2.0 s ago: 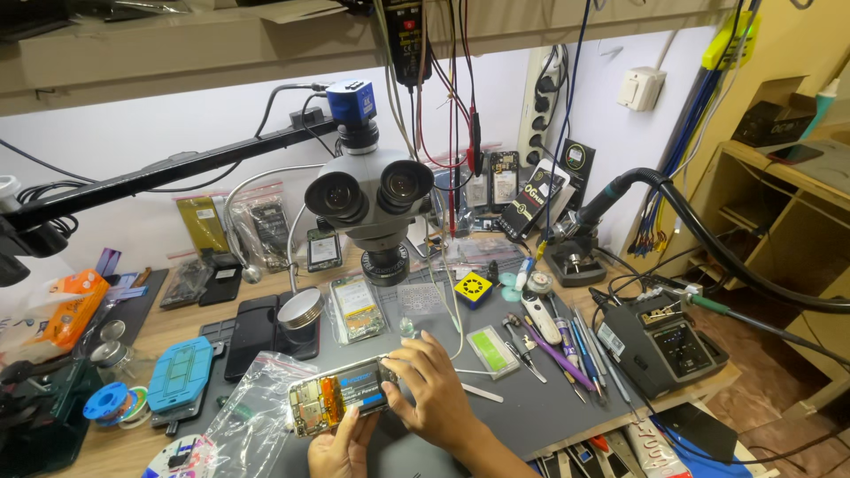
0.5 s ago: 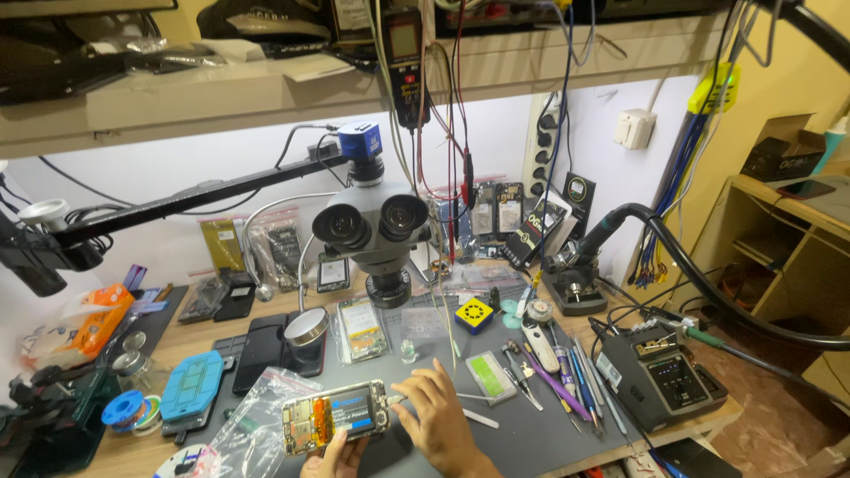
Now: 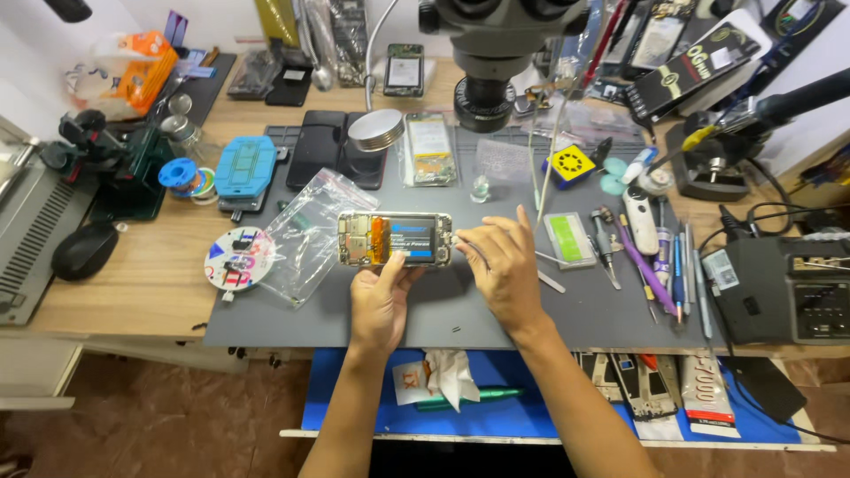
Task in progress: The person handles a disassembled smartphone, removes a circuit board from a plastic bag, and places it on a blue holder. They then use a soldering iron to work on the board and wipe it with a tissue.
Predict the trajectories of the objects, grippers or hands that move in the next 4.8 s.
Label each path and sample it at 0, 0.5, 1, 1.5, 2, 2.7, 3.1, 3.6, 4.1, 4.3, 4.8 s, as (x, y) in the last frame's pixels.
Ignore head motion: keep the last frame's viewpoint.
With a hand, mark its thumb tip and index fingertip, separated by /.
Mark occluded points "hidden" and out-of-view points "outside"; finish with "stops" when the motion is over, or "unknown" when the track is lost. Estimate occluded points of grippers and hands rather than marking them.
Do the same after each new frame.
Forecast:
white charging cable: (543, 193) (539, 194) (533, 195) (537, 196) (555, 194) (557, 197) (557, 200) (559, 201) (557, 202) (553, 204) (545, 207)

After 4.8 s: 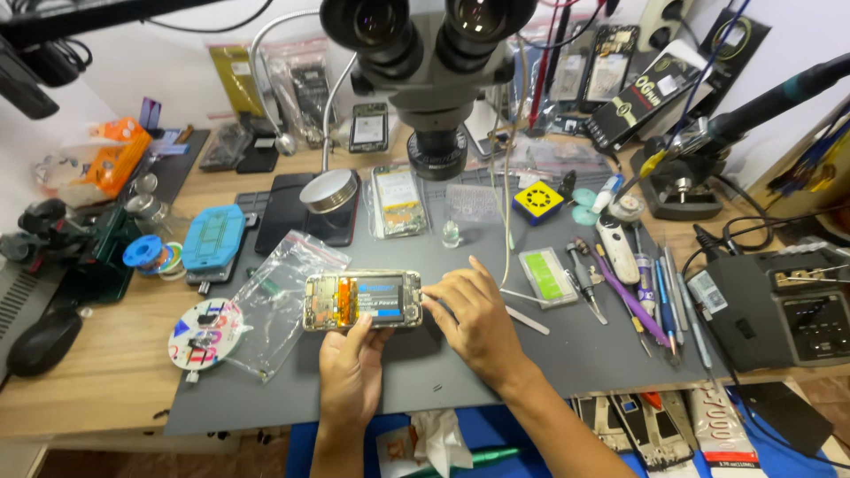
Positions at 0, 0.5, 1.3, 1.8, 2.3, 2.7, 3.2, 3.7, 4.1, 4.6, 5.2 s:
disassembled smartphone with blue-black battery: (363, 300) (366, 300) (367, 294) (374, 294) (379, 291) (379, 291) (366, 298) (377, 283) (366, 285) (353, 281) (382, 274)
clear zip bag with red seal: (282, 303) (282, 303) (282, 303) (282, 303) (282, 303) (282, 303) (282, 303) (282, 303) (290, 276) (236, 296) (275, 309)
white charging cable: (507, 246) (504, 252) (498, 237) (510, 240) (516, 246) (529, 245) (529, 230) (438, 237) stops
left hand: (367, 315)/(375, 293) (371, 308)/(369, 290) (376, 304)/(379, 298) (384, 301)/(385, 297) (392, 301)/(396, 293) (384, 308)/(379, 285) (375, 305)/(373, 291) (381, 300)/(398, 290) (325, 283)/(271, 227) (251, 298)/(228, 243) (291, 331)/(289, 261)
right hand: (427, 301)/(426, 293) (426, 301)/(427, 289) (429, 297)/(430, 285) (437, 297)/(436, 287) (443, 296)/(444, 286) (441, 299)/(442, 289) (474, 281)/(470, 271) (399, 323)/(393, 253) (380, 319)/(378, 256) (373, 309)/(367, 249) (398, 311)/(400, 250)

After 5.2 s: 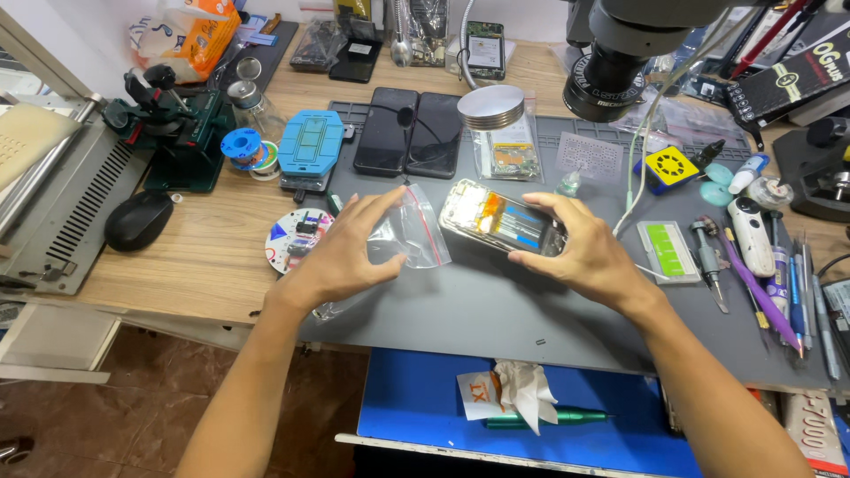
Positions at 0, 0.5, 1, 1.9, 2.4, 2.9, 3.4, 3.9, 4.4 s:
disassembled smartphone with blue-black battery: (502, 222) (530, 232) (529, 256) (523, 242) (513, 257) (519, 257) (496, 257) (497, 257) (197, 290)
clear zip bag with red seal: (392, 239) (448, 250) (466, 253) (435, 246) (518, 223) (526, 230) (508, 231) (503, 238) (175, 246)
left hand: (404, 264)/(408, 191) (473, 287)/(456, 202) (493, 294)/(484, 211) (518, 270)/(525, 185) (551, 214)/(524, 155) (499, 163)/(506, 158) (493, 184)/(497, 180) (486, 201)/(486, 199) (28, 183)/(46, 186)
right hand: (516, 264)/(526, 200) (542, 277)/(556, 211) (549, 294)/(550, 239) (545, 249)/(523, 238) (560, 205)/(564, 195) (585, 207)/(596, 154) (570, 209)/(582, 168) (538, 220)/(553, 217) (541, 221)/(536, 203)

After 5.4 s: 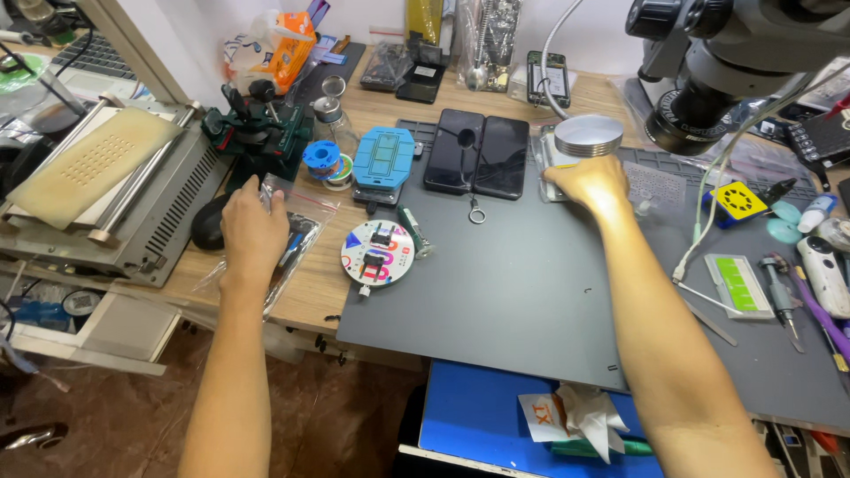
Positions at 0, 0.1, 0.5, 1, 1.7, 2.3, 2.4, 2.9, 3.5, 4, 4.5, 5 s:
bagged phone with silver battery: (558, 166) (556, 167) (481, 192) (296, 232) (250, 247) stops
clear zip bag with green circuit board: hidden hidden hidden hidden (728, 140) (774, 115) (789, 111) (783, 256) (574, 200) (573, 215) (581, 213) (564, 245)
teal L-shaped circuit board: hidden hidden hidden hidden hidden hidden hidden hidden (565, 236) (576, 253) (573, 223) (565, 272)
left hand: (271, 193)/(253, 179) (268, 194)/(250, 179) (461, 216)/(433, 200) (329, 244)/(270, 215) (401, 217)/(390, 174) (537, 279)/(543, 252) (537, 276)/(544, 253) (554, 275)/(563, 257) (547, 213)/(555, 206) (540, 211)/(559, 212) (544, 211)/(558, 204) (536, 215)/(548, 229)
right hand: (543, 175)/(598, 159) (544, 175)/(597, 158) (451, 222)/(496, 191) (490, 340)/(463, 295) (716, 159)/(704, 157) (803, 104)/(795, 98) (835, 102)/(820, 95) (839, 250)/(832, 236) (618, 215)/(628, 196) (607, 233)/(624, 196) (602, 246)/(623, 195) (599, 248)/(611, 213)

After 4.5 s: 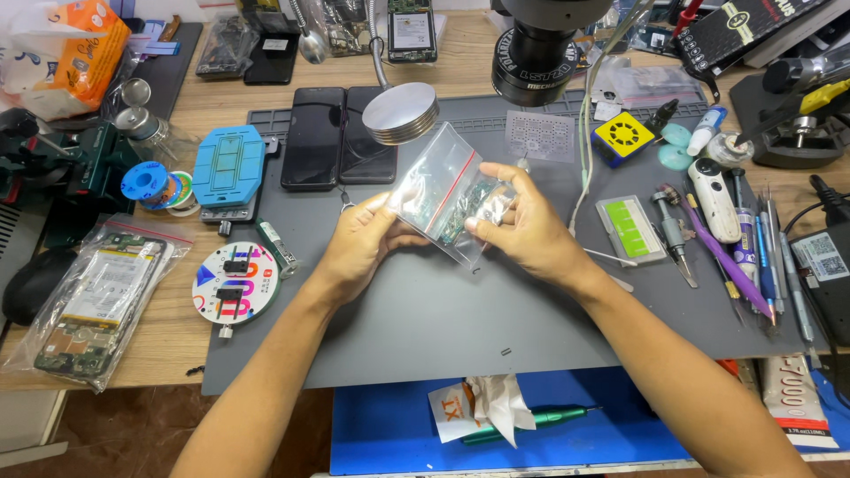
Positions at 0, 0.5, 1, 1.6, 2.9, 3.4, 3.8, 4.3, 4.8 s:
clear zip bag with green circuit board: (445, 193) (427, 236) (462, 197) (463, 230) (457, 200) (460, 216) (467, 224) (460, 227) (449, 225)
teal L-shaped circuit board: (438, 206) (433, 266) (417, 240) (413, 238) (419, 211) (424, 220) (427, 230) (437, 224) (438, 221)
left hand: (400, 201)/(420, 187) (398, 205)/(419, 216) (414, 226)/(409, 202) (415, 221)/(411, 202) (401, 197)/(403, 178) (404, 200)/(409, 190) (413, 212)/(413, 202) stops
right hand: (472, 226)/(488, 163) (457, 237)/(459, 196) (534, 172)/(528, 177) (539, 156)/(533, 194) (516, 200)/(504, 183) (495, 214)/(476, 205) (500, 198)/(477, 217) (472, 223)/(472, 210) (475, 215)/(473, 208)

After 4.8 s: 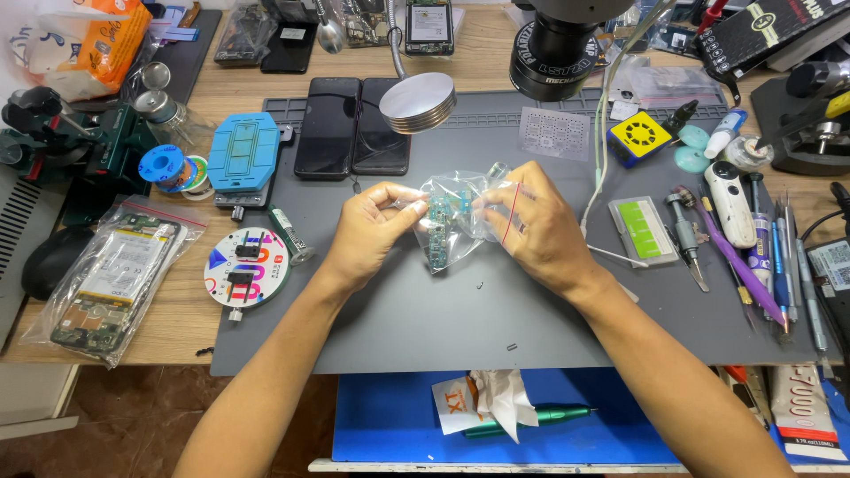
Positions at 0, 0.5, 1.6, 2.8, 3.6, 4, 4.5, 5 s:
clear zip bag with green circuit board: (458, 219) (459, 205) (434, 194) (394, 173) (410, 172) stops
teal L-shaped circuit board: (448, 215) (480, 185) (506, 167) (503, 179) (489, 202) (478, 227) (476, 233) (478, 237)
left hand: (426, 205)/(425, 195) (414, 198)/(411, 185) (371, 191)/(372, 179) (359, 182)/(346, 160) (391, 190)/(386, 160) (453, 233)/(457, 215) (453, 238)/(455, 231) (453, 238)/(452, 235)
right hand: (485, 210)/(483, 203) (505, 185)/(514, 184) (550, 156)/(545, 157) (542, 158)/(536, 167) (514, 179)/(510, 184) (495, 198)/(492, 197) (486, 206)/(483, 204) (488, 208)/(483, 206)

